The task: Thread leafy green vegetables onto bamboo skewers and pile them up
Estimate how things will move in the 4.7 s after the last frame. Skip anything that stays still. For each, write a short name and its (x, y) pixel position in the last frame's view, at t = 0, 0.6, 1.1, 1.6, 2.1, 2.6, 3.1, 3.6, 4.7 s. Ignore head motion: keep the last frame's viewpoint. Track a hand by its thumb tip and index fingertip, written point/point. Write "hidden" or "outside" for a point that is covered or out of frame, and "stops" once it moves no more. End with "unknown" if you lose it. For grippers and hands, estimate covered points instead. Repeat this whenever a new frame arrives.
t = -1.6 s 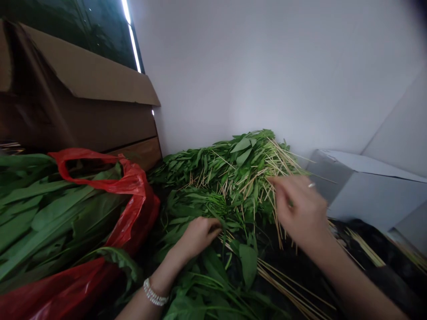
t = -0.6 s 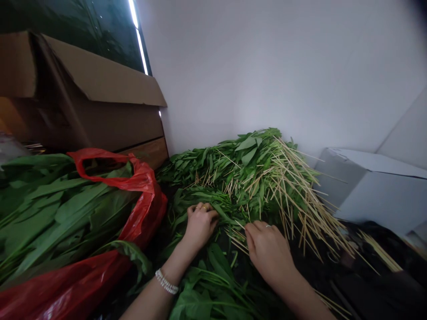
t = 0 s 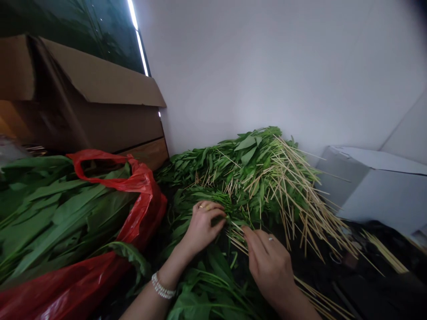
leafy green sprig: hidden hidden hidden hidden hidden hidden (220, 229) (221, 240) (223, 240)
left hand: (224, 220)/(226, 219) (229, 216)/(230, 214) (231, 220)/(231, 217) (233, 225)/(233, 222) (232, 225)/(231, 222) (225, 221)/(223, 224) (220, 233)/(220, 234) (223, 213)/(222, 211) (227, 220)/(226, 216)

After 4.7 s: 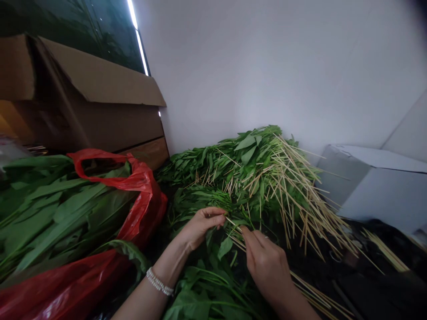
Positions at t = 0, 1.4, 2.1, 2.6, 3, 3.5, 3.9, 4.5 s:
bamboo skewer: (236, 226) (249, 218) (256, 213) (256, 214) (254, 215) (242, 221) (240, 224) (240, 225)
leafy green sprig: (222, 238) (242, 238) (255, 235) (252, 235) (249, 235) (235, 243) (232, 246) (231, 244)
leafy green sprig: hidden hidden hidden hidden (220, 217) (215, 224) (216, 228) (216, 230)
left hand: (226, 219)/(226, 215) (211, 212)/(214, 210) (221, 224)/(224, 226) (213, 218)/(220, 215) (216, 219)/(221, 217) (222, 210)/(222, 204) (225, 213)/(226, 211) (225, 214)/(226, 210)
right hand: (249, 239)/(241, 228) (263, 232)/(253, 221) (270, 229)/(261, 217) (270, 229)/(260, 217) (268, 229)/(258, 219) (254, 235)/(246, 226) stops

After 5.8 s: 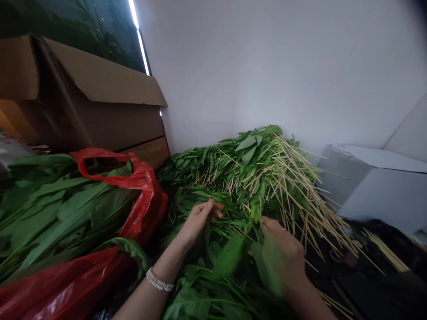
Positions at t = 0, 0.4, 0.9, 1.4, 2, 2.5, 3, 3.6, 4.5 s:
bamboo skewer: (258, 218) (261, 218) (256, 218) (242, 224) (241, 225) (240, 226) (239, 225) (271, 220) (242, 224)
leafy green sprig: hidden hidden (221, 207) (220, 221) (220, 222) (221, 224) (221, 234) hidden hidden
left hand: (216, 199)/(225, 209) (222, 230)/(226, 231) (223, 211)/(225, 211) (225, 211)/(225, 208) (227, 212)/(225, 210) (227, 214)/(225, 212) (232, 222)/(232, 223) (222, 224)/(221, 220) (224, 209)/(225, 208)
right hand: (267, 232)/(258, 222) (269, 229)/(261, 219) (262, 234)/(255, 222) (255, 235)/(245, 226) (254, 236)/(244, 227) (252, 237)/(242, 228) (253, 236)/(243, 228) (274, 230)/(266, 224) (253, 235)/(243, 226)

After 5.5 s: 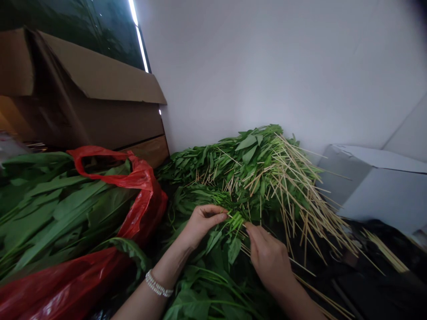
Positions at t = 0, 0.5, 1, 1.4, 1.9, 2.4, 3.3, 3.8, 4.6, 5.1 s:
bamboo skewer: (242, 224) (240, 225) (246, 222) (286, 235) hidden hidden (243, 223) (243, 224) stops
leafy green sprig: hidden hidden hidden hidden hidden (225, 248) (214, 247) stops
left hand: (228, 216)/(227, 212) (233, 221)/(231, 219) (227, 218)/(227, 216) (217, 218)/(218, 220) (233, 247)/(232, 237) (237, 233)/(237, 233) (229, 215)/(228, 211) (228, 213)/(226, 212) (229, 216)/(226, 215) (230, 218)/(229, 217)
right hand: (253, 234)/(244, 225) (251, 235)/(242, 226) (257, 233)/(247, 225) (274, 238)/(268, 235) unknown

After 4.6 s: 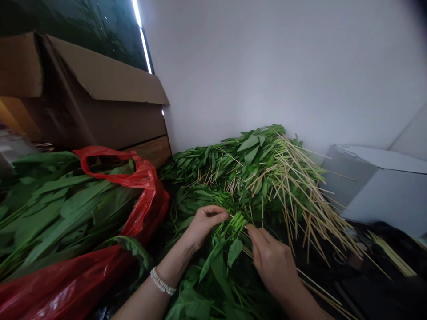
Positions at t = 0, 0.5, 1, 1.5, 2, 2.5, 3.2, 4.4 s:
bamboo skewer: (244, 225) (242, 226) (283, 217) (286, 216) (251, 222) (256, 221) (253, 223) (245, 225)
leafy green sprig: hidden hidden hidden (227, 215) (229, 205) (223, 209) (209, 192) (221, 201)
left hand: (231, 216)/(227, 215) (232, 218)/(231, 217) (222, 217)/(228, 215) (219, 220)/(222, 215) (222, 211)/(221, 208) (221, 214)/(226, 213) (220, 205)/(222, 206) (229, 213)/(230, 213)
right hand: (256, 237)/(247, 226) (260, 238)/(247, 228) (285, 232)/(277, 222) (285, 230)/(278, 223) (261, 234)/(253, 227) (265, 232)/(258, 225) (263, 235)/(255, 227) (256, 235)/(247, 229)

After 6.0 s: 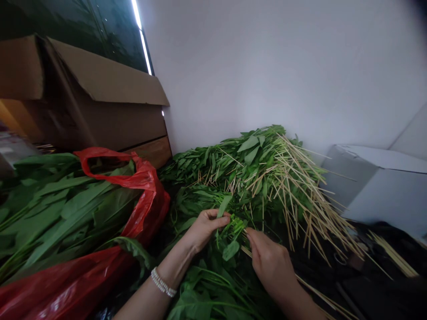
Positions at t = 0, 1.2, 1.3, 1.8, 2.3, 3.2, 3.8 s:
bamboo skewer: (243, 228) (295, 228) (290, 228) (252, 226) (245, 226) (244, 227) (242, 228)
leafy green sprig: hidden hidden hidden (222, 207) (220, 241) (220, 242) (219, 245)
left hand: (232, 220)/(231, 218) (222, 227)/(224, 226) (220, 225)/(222, 225) (221, 211)/(224, 210) (230, 214)/(230, 212) (232, 217)/(231, 215) (235, 225)/(238, 220)
right hand: (254, 239)/(244, 232) (293, 236)/(285, 245) (289, 237)/(281, 246) (261, 237)/(254, 232) (256, 236)/(247, 229) (255, 238)/(246, 230) (253, 239)/(243, 231)

